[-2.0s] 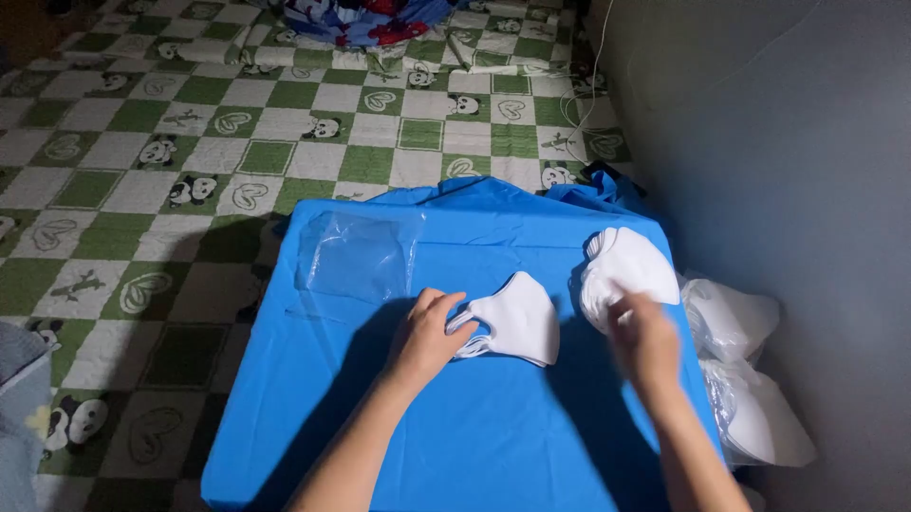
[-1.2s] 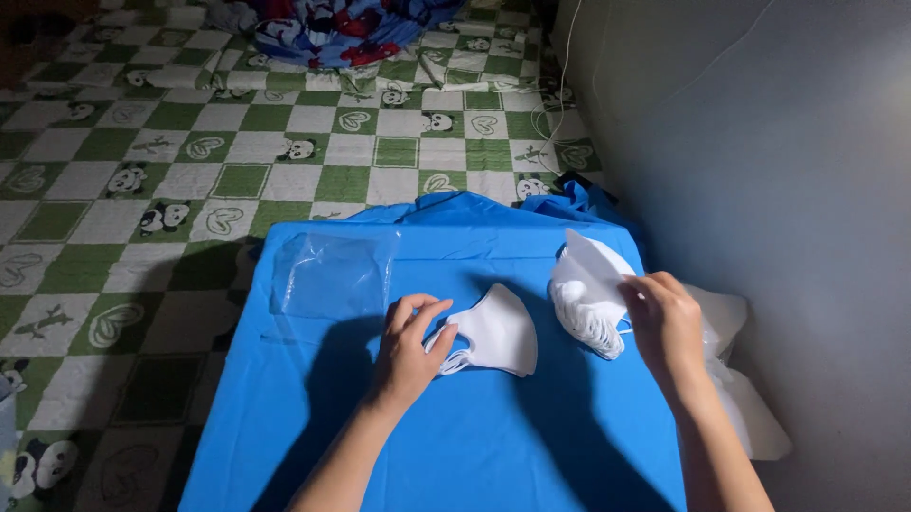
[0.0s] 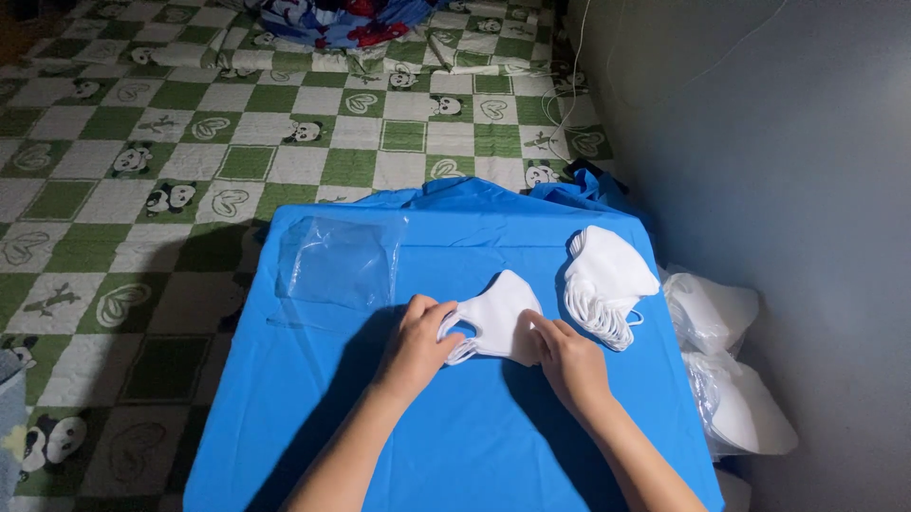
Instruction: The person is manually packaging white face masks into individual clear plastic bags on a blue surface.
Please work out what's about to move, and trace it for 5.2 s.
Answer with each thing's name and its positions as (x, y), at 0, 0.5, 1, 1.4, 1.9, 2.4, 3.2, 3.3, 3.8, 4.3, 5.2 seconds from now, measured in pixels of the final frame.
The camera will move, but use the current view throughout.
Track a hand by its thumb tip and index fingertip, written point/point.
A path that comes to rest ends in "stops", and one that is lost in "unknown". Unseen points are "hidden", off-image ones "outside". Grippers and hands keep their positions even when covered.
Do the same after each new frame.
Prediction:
white face mask: (615, 266) (615, 266) (611, 263) (604, 261) (515, 298) (506, 313) (507, 306) (507, 306) (511, 309) (511, 309) hidden
white face mask: hidden hidden hidden hidden (617, 265) (617, 265) (617, 265) (617, 265) (613, 266) (608, 265) (513, 303)
left hand: (460, 336)/(452, 307) (452, 332)/(448, 300) (456, 319)/(445, 291) (460, 314)/(455, 288) (457, 315)/(459, 292) (452, 332)/(451, 307) (448, 320)/(454, 303) (449, 321)/(455, 303) (461, 321)/(447, 291) (460, 315)/(453, 288) (453, 322)/(454, 293)
right hand: (538, 334)/(527, 310) (552, 328)/(552, 304) (623, 283)/(651, 261) (643, 275)/(642, 273) (554, 329)/(569, 280) (539, 340)/(534, 307) (535, 356)/(535, 320) (534, 358)/(533, 323) (631, 277)/(659, 252) (636, 272)/(644, 268) (551, 325)/(555, 286)

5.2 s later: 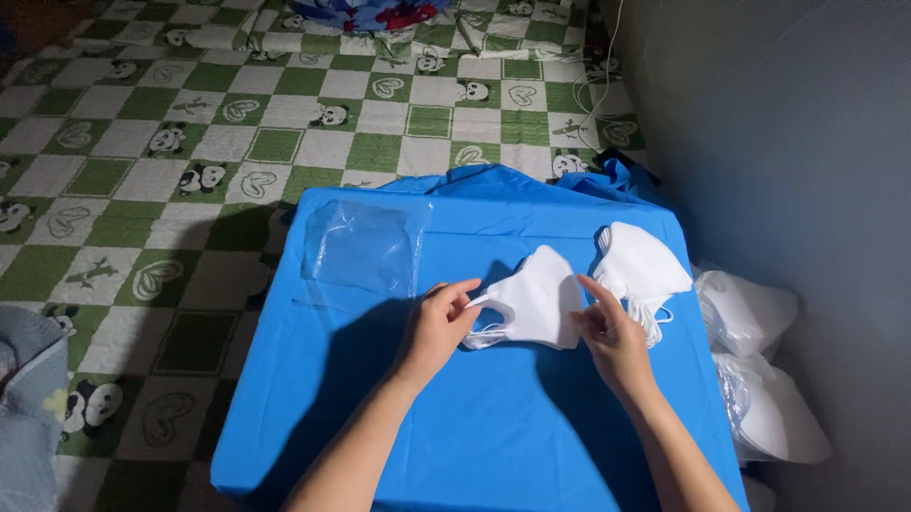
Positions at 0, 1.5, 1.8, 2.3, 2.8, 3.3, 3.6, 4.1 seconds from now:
white face mask: (645, 262) (640, 257) (641, 260) (572, 283) (537, 298) stops
left hand: (475, 310)/(477, 282) (457, 290)/(448, 274) (454, 290)/(447, 271) (504, 340)/(481, 259) (470, 307)/(476, 286) (471, 311)/(476, 291) (471, 308)/(475, 293) (487, 312)/(471, 281)
right hand: (575, 318)/(582, 278) (654, 278)/(678, 253) (670, 273)/(686, 264) (624, 323)/(629, 279) (573, 316)/(577, 283) (565, 320)/(558, 299) (567, 322)/(559, 301) (668, 285)/(683, 239)

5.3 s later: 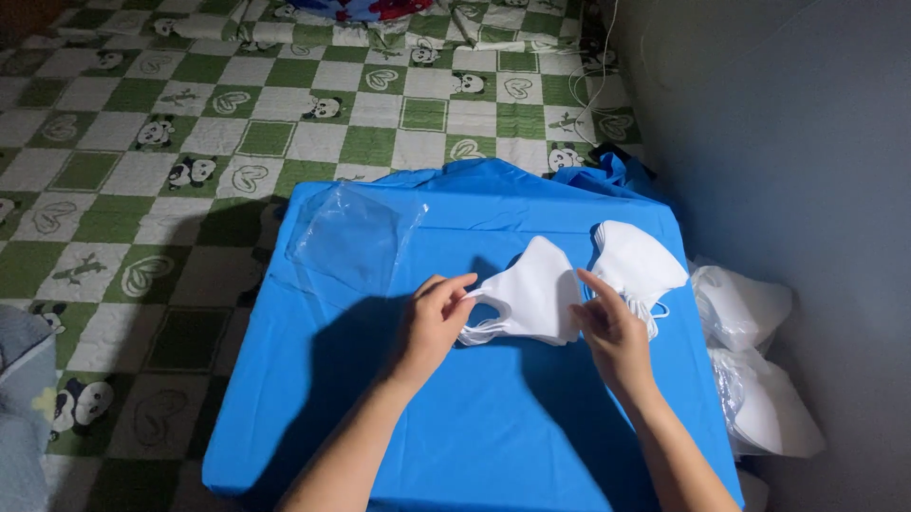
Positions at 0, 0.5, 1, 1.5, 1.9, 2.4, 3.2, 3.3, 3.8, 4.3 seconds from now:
right hand: (578, 311)/(583, 273) (566, 314)/(558, 287) (562, 319)/(554, 302) (653, 272)/(680, 237) (650, 275)/(674, 250) (669, 270)/(682, 268) (685, 265)/(685, 268) (689, 262)/(686, 262) (685, 259)/(691, 253) (687, 268)/(693, 251)

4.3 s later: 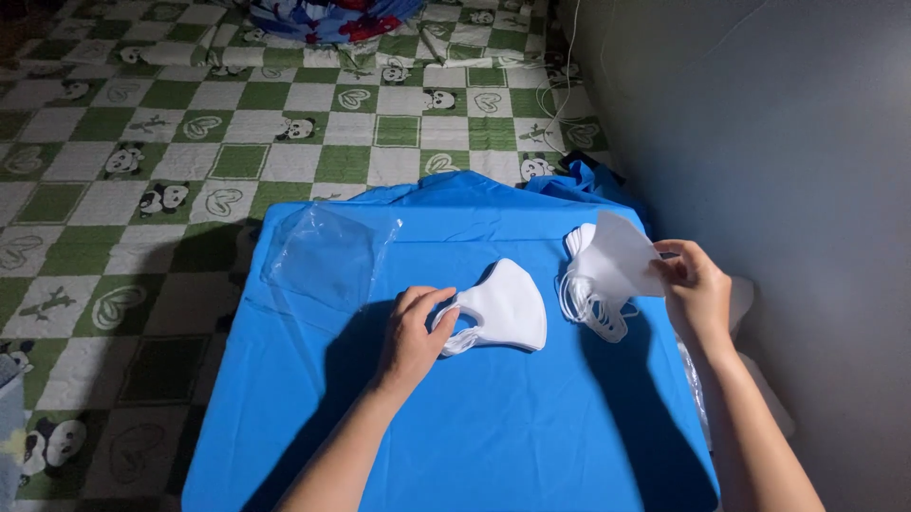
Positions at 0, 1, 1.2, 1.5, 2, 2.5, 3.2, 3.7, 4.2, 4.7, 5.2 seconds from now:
white face mask: (622, 257) (507, 298) (507, 300) (503, 299) (506, 301) (506, 301) hidden hidden hidden hidden hidden
white face mask: hidden (610, 258) (610, 258) (610, 258) (607, 258) (604, 256) (513, 280) (508, 299) stops
right hand: (652, 265)/(656, 248) (542, 314)/(541, 285) (538, 318)/(528, 294) (541, 323)/(527, 309) (620, 273)/(636, 244) (629, 270)/(639, 251) (561, 301)/(554, 273) (544, 308)/(538, 284) (543, 315)/(530, 303) (560, 302)/(552, 282) (625, 282)/(636, 242)

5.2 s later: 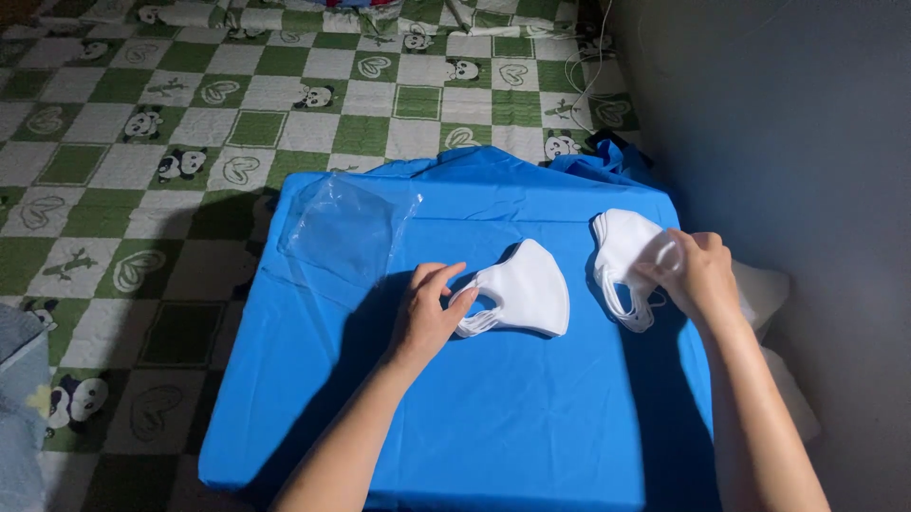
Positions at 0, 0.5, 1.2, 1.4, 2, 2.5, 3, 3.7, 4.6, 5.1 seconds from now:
white face mask: (635, 249) (627, 245) (534, 282) (529, 286) (528, 287) (530, 286) (530, 286) hidden hidden hidden
white face mask: hidden hidden (639, 251) (639, 251) (639, 251) (629, 250) (632, 248) (552, 267) (529, 284) (529, 285)
left hand: (474, 292)/(462, 266) (480, 292)/(476, 264) (476, 293)/(478, 268) (470, 293)/(475, 272) (464, 299)/(471, 276) (476, 293)/(461, 265) (475, 291)/(461, 264) (502, 320)/(478, 248) (483, 306)/(470, 267) (472, 302)/(469, 272)
right hand: (653, 273)/(669, 231) (670, 255)/(669, 251) (574, 296)/(578, 263) (567, 298)/(565, 270) (567, 307)/(551, 291) (637, 268)/(650, 232) (653, 275)/(673, 232) (598, 294)/(604, 269) (562, 307)/(554, 290) (563, 308)/(553, 294)

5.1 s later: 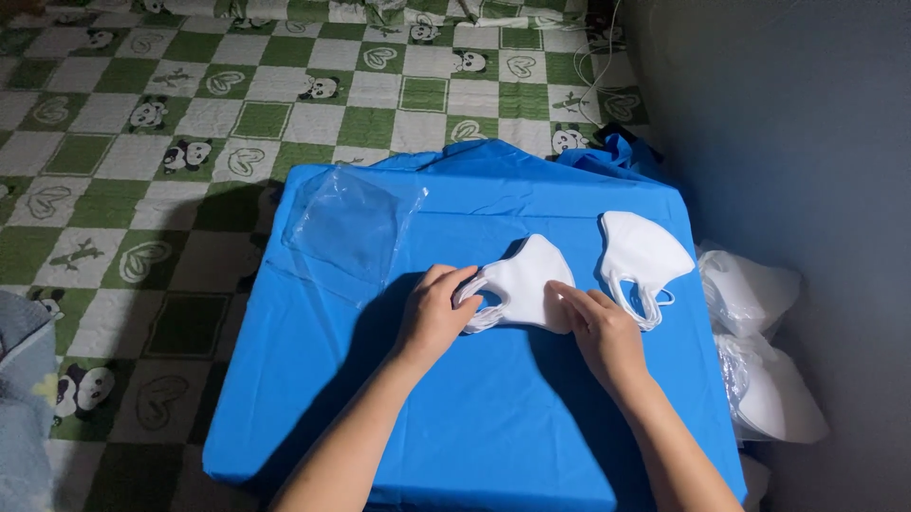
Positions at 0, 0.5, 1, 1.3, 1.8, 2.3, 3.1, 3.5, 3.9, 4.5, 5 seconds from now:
white face mask: (646, 249) (640, 248) (639, 248) (639, 247) (629, 245) (546, 269) (535, 282) (537, 283) (537, 283) (537, 283) hidden
white face mask: hidden hidden hidden hidden hidden (645, 249) (645, 249) (645, 249) (640, 248) (636, 250) (551, 278)
left hand: (476, 298)/(473, 268) (480, 287)/(464, 260) (478, 289)/(466, 261) (478, 289)/(466, 260) (481, 286)/(480, 260) (472, 280)/(473, 252) (469, 298)/(474, 272) (478, 298)/(469, 265) (484, 295)/(465, 260) (482, 292)/(471, 257) (506, 314)/(495, 256)
right hand: (568, 305)/(558, 291) (662, 267)/(675, 228) (648, 270)/(676, 235) (656, 274)/(680, 219) (675, 251)/(671, 245) (597, 292)/(601, 250) (571, 306)/(557, 290) (585, 295)/(583, 266) (655, 269)/(675, 208) (668, 258)/(665, 235) (604, 301)/(598, 272)

